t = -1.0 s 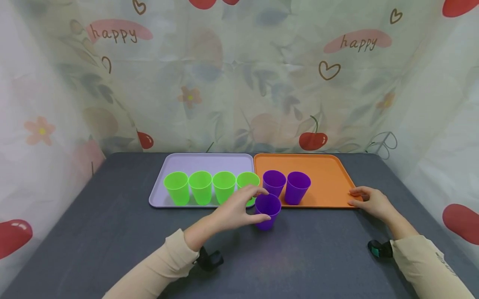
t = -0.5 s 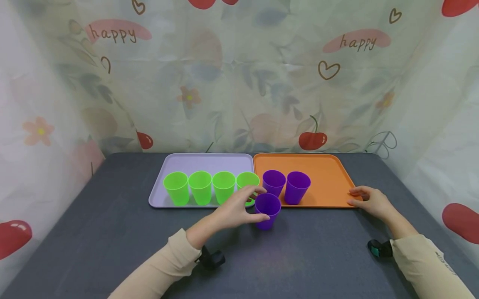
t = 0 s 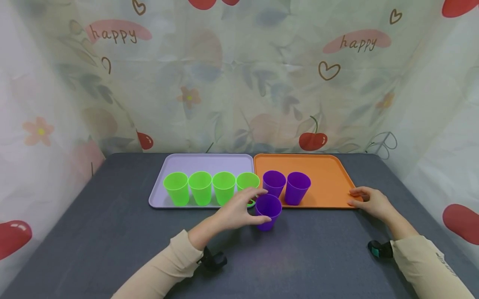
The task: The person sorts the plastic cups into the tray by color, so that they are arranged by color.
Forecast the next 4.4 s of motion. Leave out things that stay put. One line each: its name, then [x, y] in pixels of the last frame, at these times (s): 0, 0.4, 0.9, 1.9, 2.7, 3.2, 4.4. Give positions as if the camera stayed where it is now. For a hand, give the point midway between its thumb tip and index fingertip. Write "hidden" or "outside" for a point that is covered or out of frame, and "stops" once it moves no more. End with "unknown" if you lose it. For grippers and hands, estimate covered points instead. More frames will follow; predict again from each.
purple plastic cup: [268, 212] [268, 212] [271, 215] [294, 210] [314, 205] [321, 199] [322, 189]
left hand: [268, 203] [268, 204] [273, 208] [294, 204] [315, 199] [321, 193] [323, 182]

